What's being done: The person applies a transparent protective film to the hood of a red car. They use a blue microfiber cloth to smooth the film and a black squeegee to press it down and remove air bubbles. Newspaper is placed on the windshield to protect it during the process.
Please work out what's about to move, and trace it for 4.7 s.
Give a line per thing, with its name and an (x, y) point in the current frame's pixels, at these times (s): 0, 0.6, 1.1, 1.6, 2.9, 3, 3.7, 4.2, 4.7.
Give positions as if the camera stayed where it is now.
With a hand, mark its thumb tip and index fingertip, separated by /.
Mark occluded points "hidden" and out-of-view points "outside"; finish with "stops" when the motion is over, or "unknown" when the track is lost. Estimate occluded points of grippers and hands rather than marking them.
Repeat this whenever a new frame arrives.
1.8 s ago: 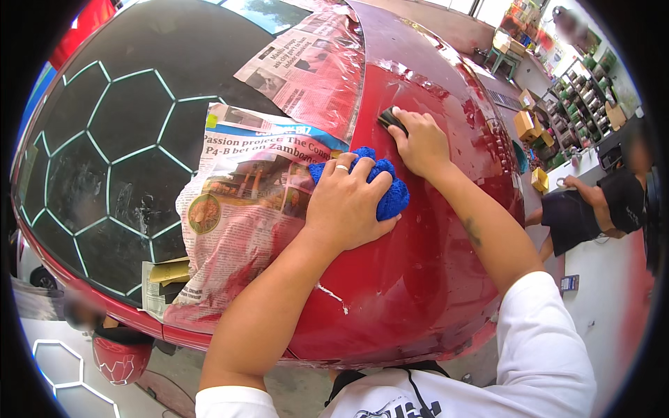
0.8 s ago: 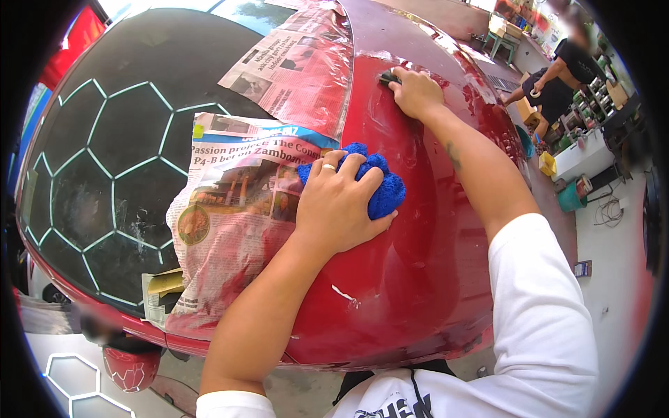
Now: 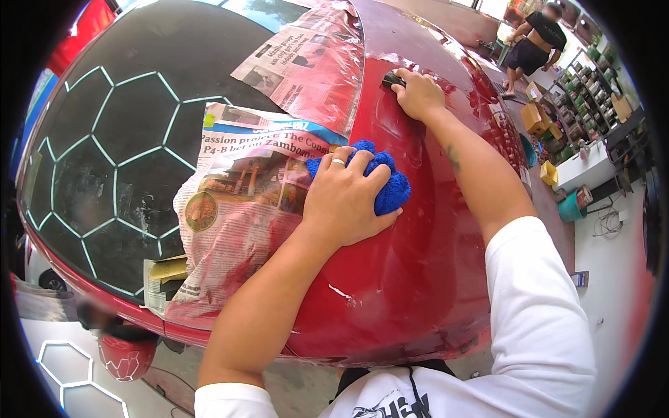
blue microfiber cloth: (370, 177) (355, 180) (364, 178) (361, 177) (366, 172) (355, 176) (367, 187) (407, 94) (386, 234)
black squeegee block: (393, 80) (376, 130) (426, 76) (406, 98) (395, 77) (381, 96) (453, 205) (531, 334) (531, 279)
left hand: (389, 209)/(379, 176) (384, 211)/(371, 177) (381, 209)/(372, 175) (386, 205)/(378, 170) (388, 200)/(382, 169) (379, 203)/(372, 172) (390, 225)/(383, 186) (438, 107)/(421, 84) (411, 248)/(398, 232)
right hand: (393, 93)/(395, 79) (382, 126)/(382, 107) (419, 82)/(410, 54) (428, 99)/(386, 96) (395, 85)/(395, 74) (383, 98)/(383, 86) (453, 215)/(455, 188) (525, 336)/(536, 319) (530, 286)/(543, 259)

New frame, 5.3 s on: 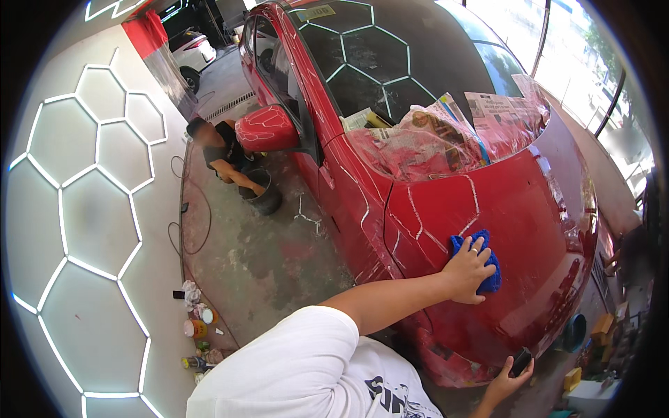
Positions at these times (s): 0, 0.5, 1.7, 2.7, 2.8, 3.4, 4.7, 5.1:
blue microfiber cloth: (478, 261) (426, 210) (486, 208) (538, 232) (534, 235) (439, 222) (430, 231) (458, 246)
black squeegee block: (520, 363) (489, 360) hidden outside outside outside (489, 383) (528, 331)
left hand: (481, 296)/(490, 268) (427, 241)/(436, 215) (495, 236)/(498, 211) (536, 255)/(544, 234) (532, 260)/(541, 239) (439, 252)/(445, 226) (433, 264)/(443, 238) (461, 281)/(480, 251)
right hand: (515, 359)/(533, 358) (483, 354)/(500, 356) (506, 348)/(520, 351) outside outside outside (484, 373)/(498, 378) (526, 326)/(540, 329)

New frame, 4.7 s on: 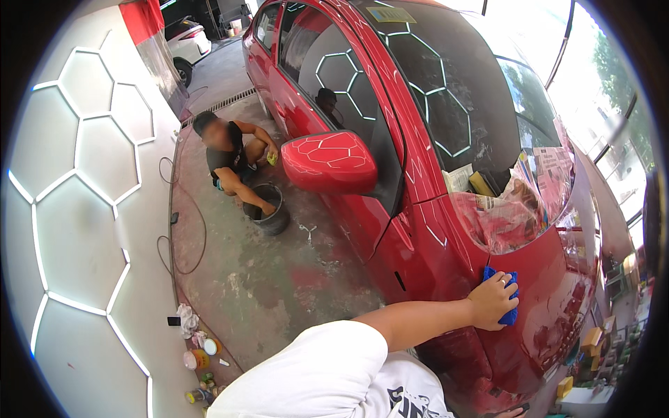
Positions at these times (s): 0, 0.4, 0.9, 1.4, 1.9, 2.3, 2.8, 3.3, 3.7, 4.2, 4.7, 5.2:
blue microfiber cloth: (503, 296) (520, 305) (539, 277) (532, 262) (556, 230) (561, 224) (563, 229) (559, 218) (557, 211) (557, 213) (561, 219) (557, 214)
black squeegee block: (522, 409) (559, 369) (549, 367) (540, 317) (504, 274) (507, 276) (530, 259) (507, 265) (517, 253) (518, 253) (546, 240) (543, 236)
left hand: (504, 326)/(514, 303) (520, 337)/(538, 311) (541, 301)/(544, 286) (532, 277)/(538, 262) (565, 240)/(559, 229) (572, 231)/(563, 223) (574, 235)/(566, 226) (570, 222)/(563, 217) (568, 215)/(562, 211) (567, 216)/(561, 210) (569, 221)/(563, 216) (563, 217)/(559, 212)
right hand: (519, 402)/(528, 403) (559, 366)/(567, 366) (551, 369)/(560, 361) (535, 320)/(550, 309) (504, 282)/(519, 268) (508, 278)/(523, 267) (517, 267)/(531, 257) (506, 270)/(521, 259) (519, 260)/(532, 249) (520, 262)/(532, 249) (538, 248)/(547, 240) (539, 242)/(549, 234)

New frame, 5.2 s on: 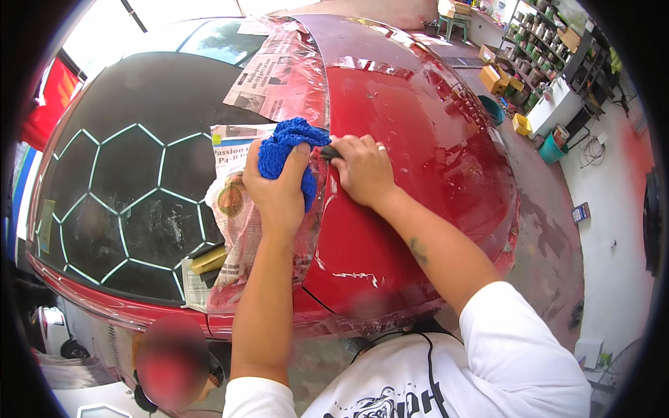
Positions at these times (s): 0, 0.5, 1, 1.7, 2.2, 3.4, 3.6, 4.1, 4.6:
blue microfiber cloth: (292, 154) (301, 164) (327, 168) (336, 80) (366, 177) (296, 163) (314, 166) (303, 151) (299, 167)
black squeegee block: (330, 153) (327, 66) (437, 135) (550, 267) (506, 192) (354, 71) (352, 67) (360, 179) (340, 59)
left hand: (303, 142)/(291, 146) (318, 166)/(292, 149) (345, 173)/(325, 158) (357, 80)/(340, 74) (380, 183)/(370, 169) (307, 146)/(299, 148) (329, 150)/(319, 158) (304, 128)/(303, 133) (307, 154)/(297, 155)
right hand: (335, 162)/(334, 141) (328, 71)/(329, 61) (346, 194)/(341, 169) (551, 271)/(555, 260) (505, 202)/(509, 181) (353, 77)/(355, 68) (355, 72)/(360, 64) (365, 188)/(363, 162) (337, 65)/(339, 58)

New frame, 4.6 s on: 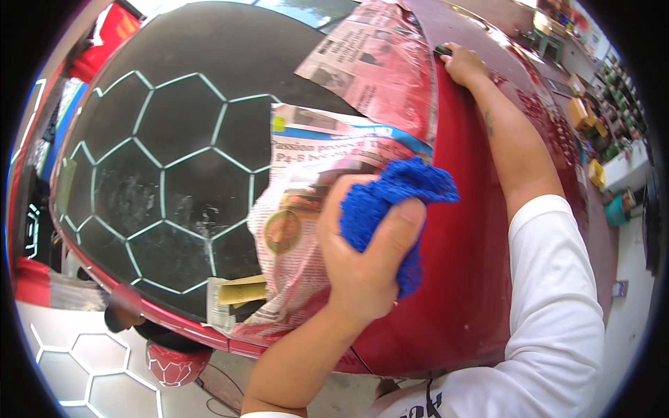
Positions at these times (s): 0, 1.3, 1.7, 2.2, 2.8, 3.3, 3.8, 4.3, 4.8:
blue microfiber cloth: (395, 214) (394, 206) (415, 202) (423, 227) (424, 203) (407, 213) (429, 219) (423, 215) (431, 220)
black squeegee block: (442, 51) (425, 79) (445, 206) (459, 52) (472, 204) (467, 69) (487, 184) (477, 112) (466, 66)
left hand: (412, 201)/(395, 193) (407, 175)/(414, 178) (414, 170)/(412, 169) (427, 208)/(423, 206) (419, 172)/(421, 170) (416, 181)/(430, 187) (444, 186)/(443, 195) (441, 184)/(432, 195) (447, 199)/(435, 203)
right hand: (438, 57)/(440, 48) (430, 86)/(432, 71) (446, 217)/(450, 185) (454, 59)/(455, 49) (473, 219)/(480, 187) (466, 79)/(469, 67) (487, 193)/(491, 165) (478, 119)/(481, 100) (466, 73)/(469, 63)

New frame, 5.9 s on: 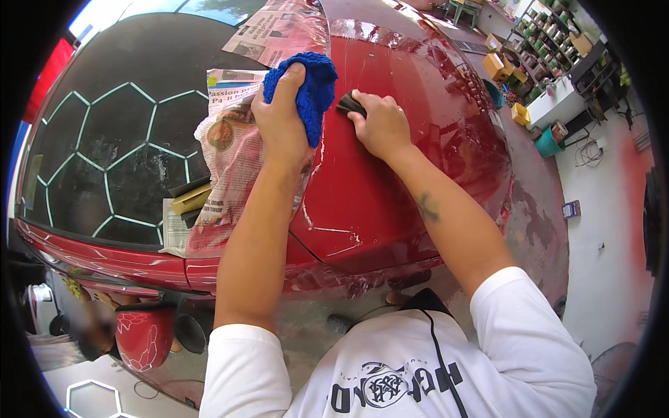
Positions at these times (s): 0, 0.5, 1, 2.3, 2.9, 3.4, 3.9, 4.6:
blue microfiber cloth: (304, 90) (310, 93) (294, 95) (290, 106) (295, 108) (310, 113) (338, 117) (328, 54)
black squeegee block: (350, 106) (332, 141) (302, 218) (321, 82) (337, 70) (338, 37) (403, 146) (516, 277)
left hand: (292, 67)/(301, 72) (303, 73)/(309, 76) (284, 74)/(291, 77) (270, 86)/(288, 83) (277, 87)/(296, 84) (307, 95)/(320, 101) (352, 131)/(337, 108) (346, 57)/(330, 49)
right hand: (347, 127)/(350, 104) (331, 166)/(332, 135) (311, 221)/(307, 190) (323, 92)/(324, 76) (339, 78)/(340, 61) (339, 41)/(343, 33) (404, 160)/(406, 132) (515, 284)/(520, 273)

